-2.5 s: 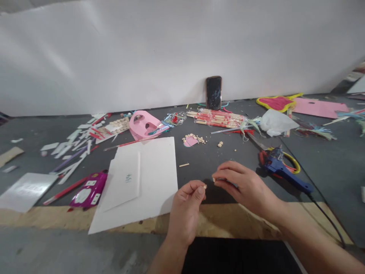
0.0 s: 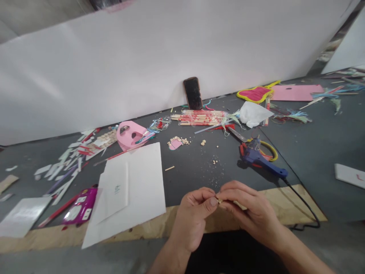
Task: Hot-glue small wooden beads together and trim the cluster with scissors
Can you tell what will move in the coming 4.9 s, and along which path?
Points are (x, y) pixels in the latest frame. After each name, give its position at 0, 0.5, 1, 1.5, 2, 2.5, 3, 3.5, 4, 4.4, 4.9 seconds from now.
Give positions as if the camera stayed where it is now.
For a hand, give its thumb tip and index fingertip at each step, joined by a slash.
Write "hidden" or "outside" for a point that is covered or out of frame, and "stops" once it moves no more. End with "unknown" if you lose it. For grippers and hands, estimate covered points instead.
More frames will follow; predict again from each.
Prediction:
blue hot glue gun: (258, 157) (258, 157) (258, 157) (258, 157) (258, 157) (258, 157) (258, 157) (258, 157) (258, 157) (259, 159) (270, 153)
small wooden bead cluster: (219, 202) (220, 202) (218, 202) (219, 204) (223, 188) (207, 183) stops
left hand: (221, 197)/(219, 207) (220, 198)/(218, 207) (217, 197)/(219, 204) (218, 199)/(219, 203) (199, 189)/(198, 183) (187, 193)/(189, 188) (188, 190)/(191, 183) (213, 165)/(214, 165) (215, 164)/(215, 166) (211, 163)/(213, 165) (208, 172)/(208, 170)
right hand: (223, 200)/(216, 200) (223, 201)/(216, 200) (219, 204)/(218, 202) (220, 204)/(214, 200) (225, 189)/(221, 187) (207, 185)/(205, 182) (214, 186)/(212, 180) (260, 183)/(256, 178) (274, 183)/(269, 177) (267, 170)/(265, 159) (275, 162)/(273, 149)

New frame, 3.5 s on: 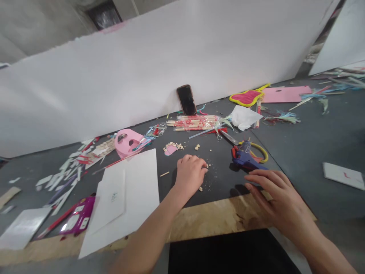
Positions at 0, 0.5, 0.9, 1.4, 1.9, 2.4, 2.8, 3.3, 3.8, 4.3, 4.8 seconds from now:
blue hot glue gun: (246, 159) (246, 159) (248, 161) (257, 155) (255, 186) (243, 195) (243, 195) (244, 195) (244, 195) (244, 195) (253, 155)
small wooden bead: hidden hidden hidden (199, 177) (197, 183) (197, 186) (198, 186) (200, 186) (200, 186) (200, 186) (187, 190)
left hand: (205, 168)/(207, 168) (208, 167)/(208, 169) (203, 166)/(205, 168) (199, 176)/(199, 174) (197, 184)/(195, 182) (199, 187)/(193, 184) (200, 187)/(194, 184) (201, 186)/(196, 185) (201, 186)/(196, 185) (202, 186)/(196, 185) (187, 189)/(182, 189)
right hand: (248, 184)/(245, 179) (262, 184)/(257, 178) (256, 172)/(254, 161) (262, 163)/(260, 151) (256, 198)/(246, 201) (248, 207)/(233, 198) (246, 206)/(239, 214) (247, 206)/(241, 217) (247, 207)/(240, 213) (247, 207)/(234, 186) (247, 162)/(252, 145)

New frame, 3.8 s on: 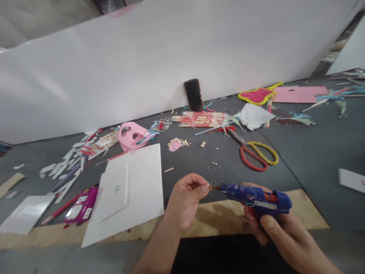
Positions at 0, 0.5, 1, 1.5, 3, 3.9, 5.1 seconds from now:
blue hot glue gun: (257, 199) (257, 198) (264, 157) (252, 159) stops
small wooden bead cluster: (206, 188) (206, 188) (206, 188) (206, 188) (207, 189) (208, 197) (211, 199)
small wooden bead: (209, 186) (208, 185) (194, 188) (186, 192) (189, 198) (204, 197) (207, 199)
left hand: (211, 186)/(204, 184) (211, 186)/(204, 185) (195, 188)/(189, 187) (186, 191)/(181, 191) (190, 197)/(185, 197) (206, 195)/(200, 196) (208, 198)/(203, 198)
right hand: (261, 212)/(251, 217) (260, 212)/(245, 188) (258, 164)/(264, 146) (217, 186)/(211, 180) (209, 189)/(206, 191) (212, 198)/(207, 196) (216, 199)/(208, 199)

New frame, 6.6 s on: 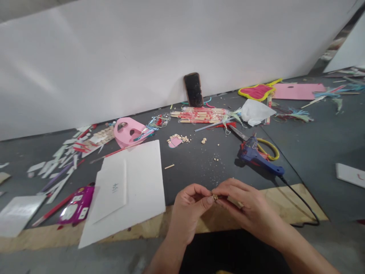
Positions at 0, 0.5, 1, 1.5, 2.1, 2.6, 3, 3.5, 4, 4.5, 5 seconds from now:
small wooden bead cluster: (216, 198) (215, 196) (216, 197) (216, 196) (216, 197) (216, 196) (216, 197) (216, 198) (216, 193) (214, 182) (226, 184)
left hand: (216, 196)/(210, 196) (215, 196)/(209, 194) (215, 195)/(214, 197) (216, 196)/(216, 197) (216, 196)/(216, 198) (215, 194)/(216, 197) (215, 194)/(216, 199) (214, 193)/(215, 200) (209, 190)/(214, 195) (195, 186)/(197, 182) (202, 169)/(207, 165)
right hand: (221, 197)/(211, 196) (221, 196)/(212, 196) (220, 197)/(211, 197) (220, 197)/(214, 196) (220, 197)/(212, 198) (221, 196)/(215, 198) (221, 197)/(214, 199) (220, 199)/(213, 198) (221, 193)/(215, 195) (218, 180)/(215, 182) (232, 186)/(226, 182)

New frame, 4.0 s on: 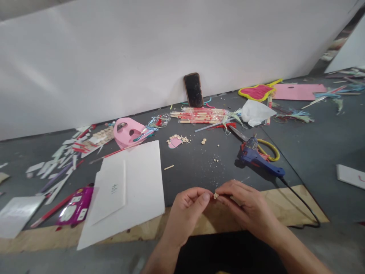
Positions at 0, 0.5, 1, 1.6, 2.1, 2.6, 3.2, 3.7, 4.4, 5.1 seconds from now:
blue hot glue gun: (255, 155) (255, 155) (255, 155) (255, 155) (255, 155) (255, 155) (254, 157) (269, 154) (260, 185) (258, 186)
small wooden bead cluster: (216, 196) (213, 183) (233, 185) stops
small wooden bead: hidden hidden hidden hidden hidden hidden (218, 196) (215, 184) (209, 175) (211, 177)
left hand: (209, 191)/(214, 196) (194, 187)/(197, 183) (202, 171)/(207, 166) (219, 160)/(219, 162) (226, 194)/(231, 198) (231, 210)/(239, 212) (215, 193)/(218, 196) (215, 181)/(214, 184) (211, 174)/(208, 176) (213, 176)/(210, 179)
right hand: (221, 194)/(215, 197) (218, 181)/(215, 184) (232, 188)/(226, 184) (242, 200)/(234, 195) (244, 199)/(233, 195) (273, 196)/(264, 192) (260, 166)/(259, 153) (267, 168)/(262, 159) (261, 201)/(249, 203) (261, 203)/(249, 205)

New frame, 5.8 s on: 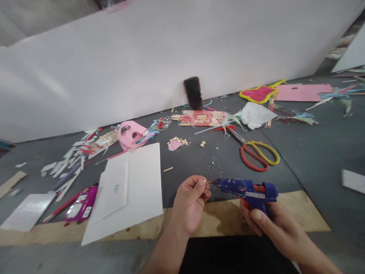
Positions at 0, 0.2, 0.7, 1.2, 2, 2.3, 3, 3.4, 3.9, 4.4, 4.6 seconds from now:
blue hot glue gun: (249, 190) (252, 189) (246, 162) (248, 164) stops
small wooden bead cluster: (226, 188) (226, 188) (226, 188) (227, 184) (224, 200) (223, 195) (223, 198) (223, 200) (225, 201) stops
small wooden bead: (205, 180) (204, 180) (202, 186) (204, 190) (221, 198) (220, 195) hidden hidden hidden hidden hidden
left hand: (206, 178)/(204, 182) (204, 177)/(204, 182) (203, 184)/(202, 188) (206, 187)/(204, 191) (223, 196)/(221, 201) (220, 193)/(220, 196) (222, 197)/(220, 200) (221, 198)/(218, 201) (223, 199)/(219, 203) (222, 198)/(220, 205) (221, 200)/(222, 205)
right hand: (249, 207)/(245, 212) (255, 206)/(244, 208) (250, 168)/(250, 155) (234, 182)/(226, 178) (236, 203)/(226, 200) (234, 202)/(225, 198) (230, 200)/(223, 199) (229, 202)/(221, 200) (229, 202)/(220, 200) stops

